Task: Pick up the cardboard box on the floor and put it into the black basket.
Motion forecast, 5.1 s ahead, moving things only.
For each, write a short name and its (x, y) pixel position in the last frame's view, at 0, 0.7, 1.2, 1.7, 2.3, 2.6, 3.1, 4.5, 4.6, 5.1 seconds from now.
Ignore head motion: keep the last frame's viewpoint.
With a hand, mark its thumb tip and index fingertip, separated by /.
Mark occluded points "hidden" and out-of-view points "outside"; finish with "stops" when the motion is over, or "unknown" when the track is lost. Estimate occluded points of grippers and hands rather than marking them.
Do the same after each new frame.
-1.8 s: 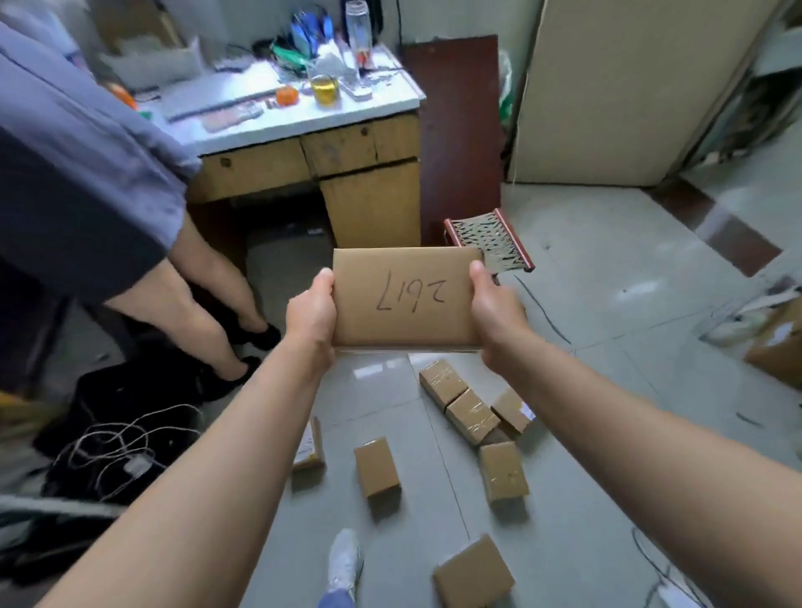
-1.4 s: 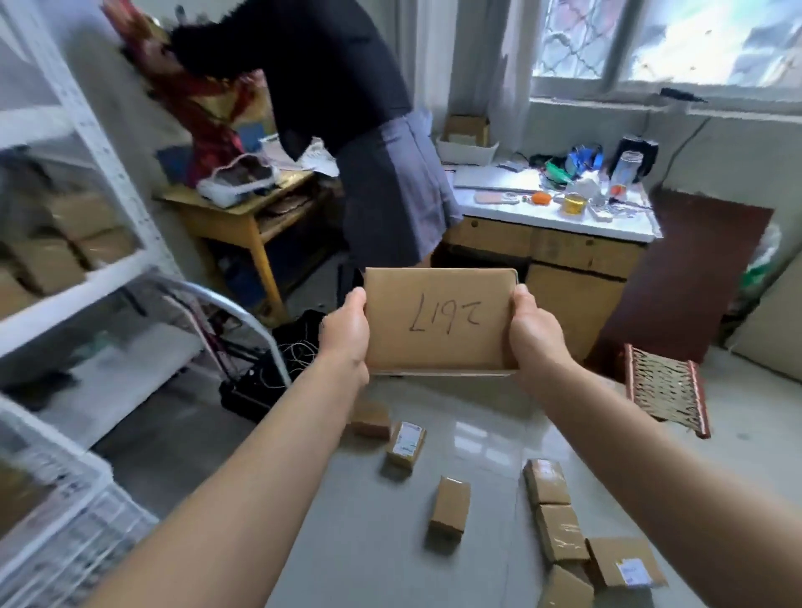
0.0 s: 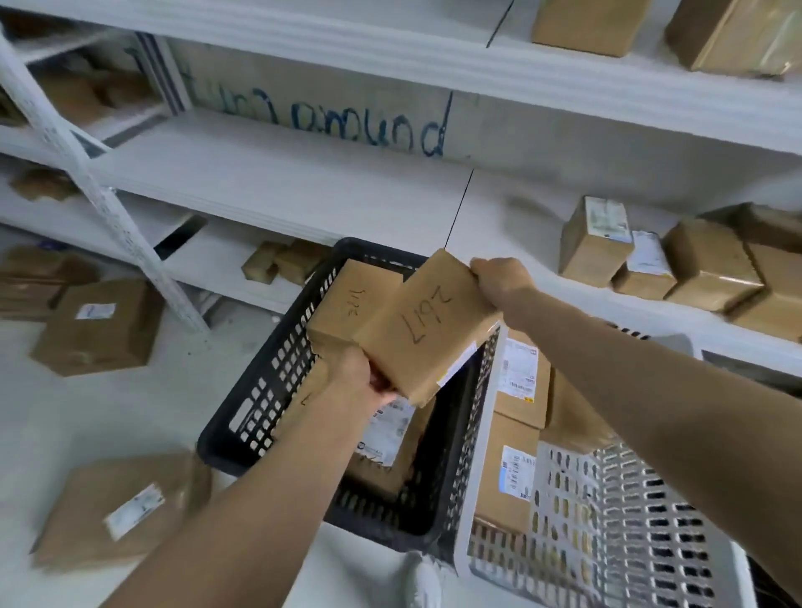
cardboard box marked 2617: (429, 326) (412, 332) stops
left hand: (371, 355)/(380, 349) (389, 354)/(400, 349) (379, 339)/(384, 342) (440, 204)/(453, 214) outside unknown
right hand: (478, 265)/(482, 285) (436, 296)/(440, 283) (436, 300)/(443, 278) (490, 204)/(482, 206) unknown

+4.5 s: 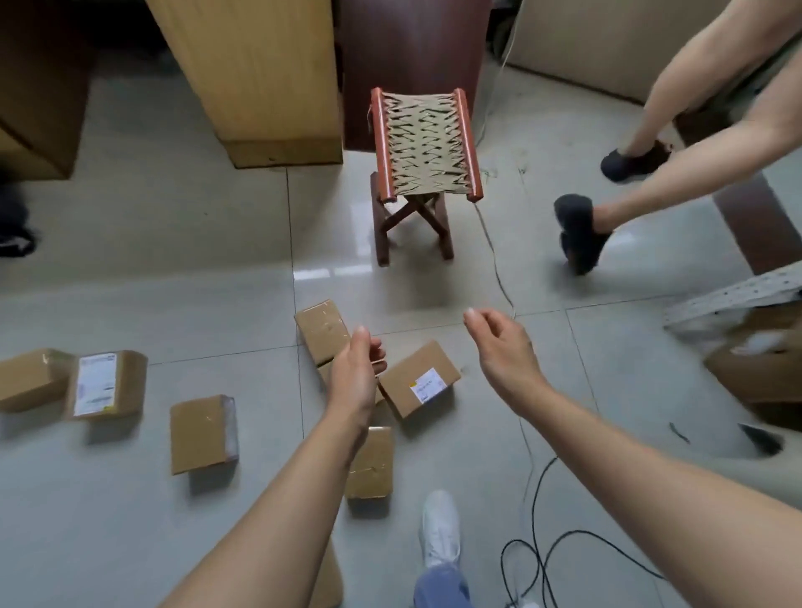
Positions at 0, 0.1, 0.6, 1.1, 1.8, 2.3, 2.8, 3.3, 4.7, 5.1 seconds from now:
cardboard box marked 2614: (419, 379) (419, 379) (413, 378) (425, 367) (69, 302) hidden hidden hidden hidden hidden
left hand: (362, 328)/(386, 346) (371, 341)/(387, 358) (388, 379)/(397, 384) (385, 358)/(400, 364) outside unknown
right hand: (468, 309)/(463, 328) (456, 322)/(454, 338) (439, 354)/(453, 353) (454, 333)/(452, 348) (257, 182)/(242, 273) unknown

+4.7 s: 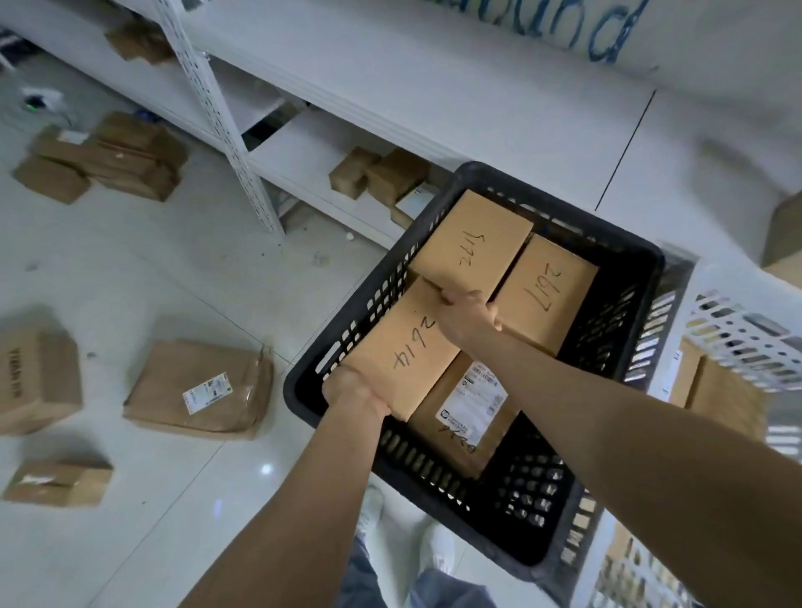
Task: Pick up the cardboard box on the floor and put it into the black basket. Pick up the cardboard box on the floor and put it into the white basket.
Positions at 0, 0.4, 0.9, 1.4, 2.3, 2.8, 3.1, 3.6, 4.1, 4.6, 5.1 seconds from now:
left hand: (352, 377)/(371, 361) (354, 363)/(380, 356) (652, 292)/(680, 302) unknown
right hand: (449, 310)/(441, 291) (453, 297)/(447, 286) (713, 336)/(683, 324) unknown

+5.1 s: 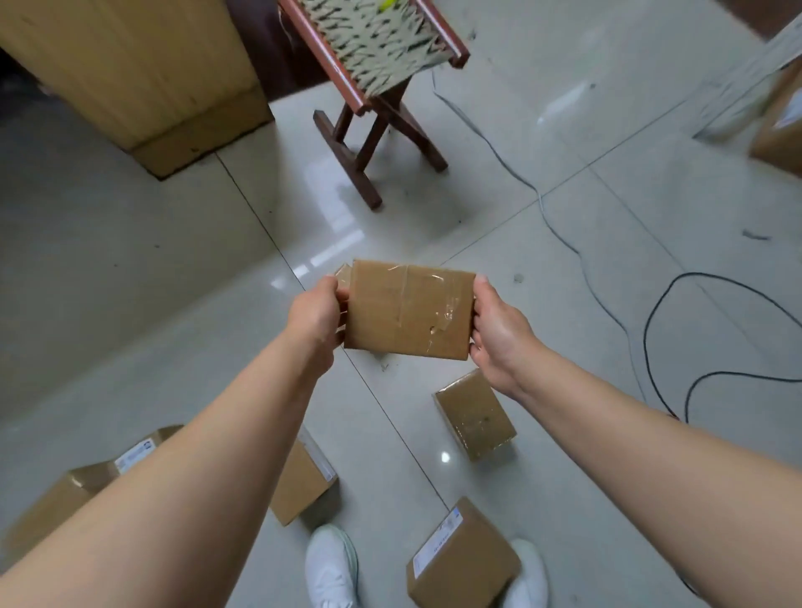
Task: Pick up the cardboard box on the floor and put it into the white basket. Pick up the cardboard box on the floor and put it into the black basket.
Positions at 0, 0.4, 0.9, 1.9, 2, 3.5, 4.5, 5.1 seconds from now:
taped cardboard box with pale label: (410, 310) (250, 155) hidden hidden hidden hidden hidden hidden

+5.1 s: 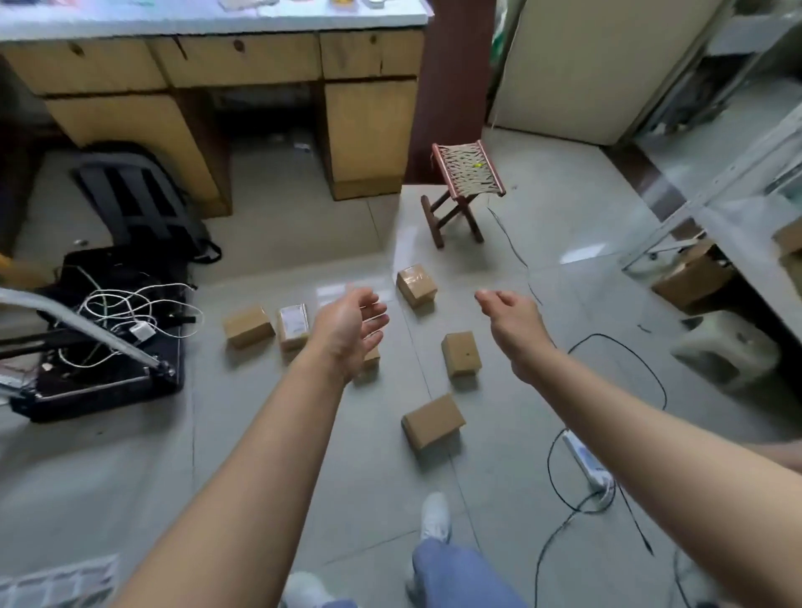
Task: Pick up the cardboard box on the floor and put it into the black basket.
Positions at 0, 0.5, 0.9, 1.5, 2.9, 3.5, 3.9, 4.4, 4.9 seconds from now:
cardboard box marked 2616: (432, 422) (432, 422) (437, 421) (426, 404) (70, 401) hidden hidden outside hidden
left hand: (372, 294)/(383, 300) (414, 375)/(417, 377) (414, 412)/(415, 415) (392, 387)/(403, 394) outside unknown
right hand: (478, 290)/(476, 311) (486, 358)/(488, 373) (459, 393)/(458, 405) (455, 373)/(448, 388) (82, 269)/(103, 317) unknown

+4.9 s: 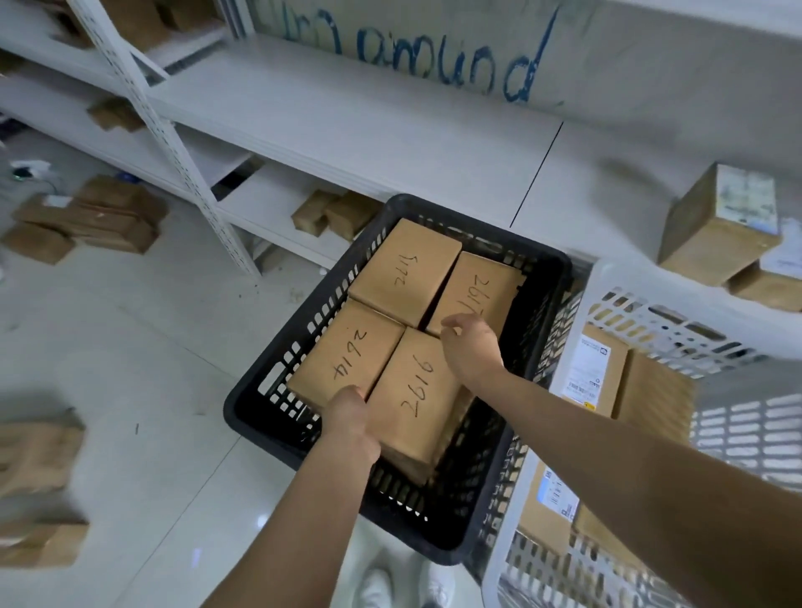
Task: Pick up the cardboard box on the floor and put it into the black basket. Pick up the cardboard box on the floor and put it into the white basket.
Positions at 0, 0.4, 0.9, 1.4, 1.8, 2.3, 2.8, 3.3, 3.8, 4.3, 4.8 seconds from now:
left hand: (369, 393)/(380, 386) (460, 264)/(466, 262) unknown
right hand: (449, 328)/(442, 316) (578, 258)/(552, 263) unknown

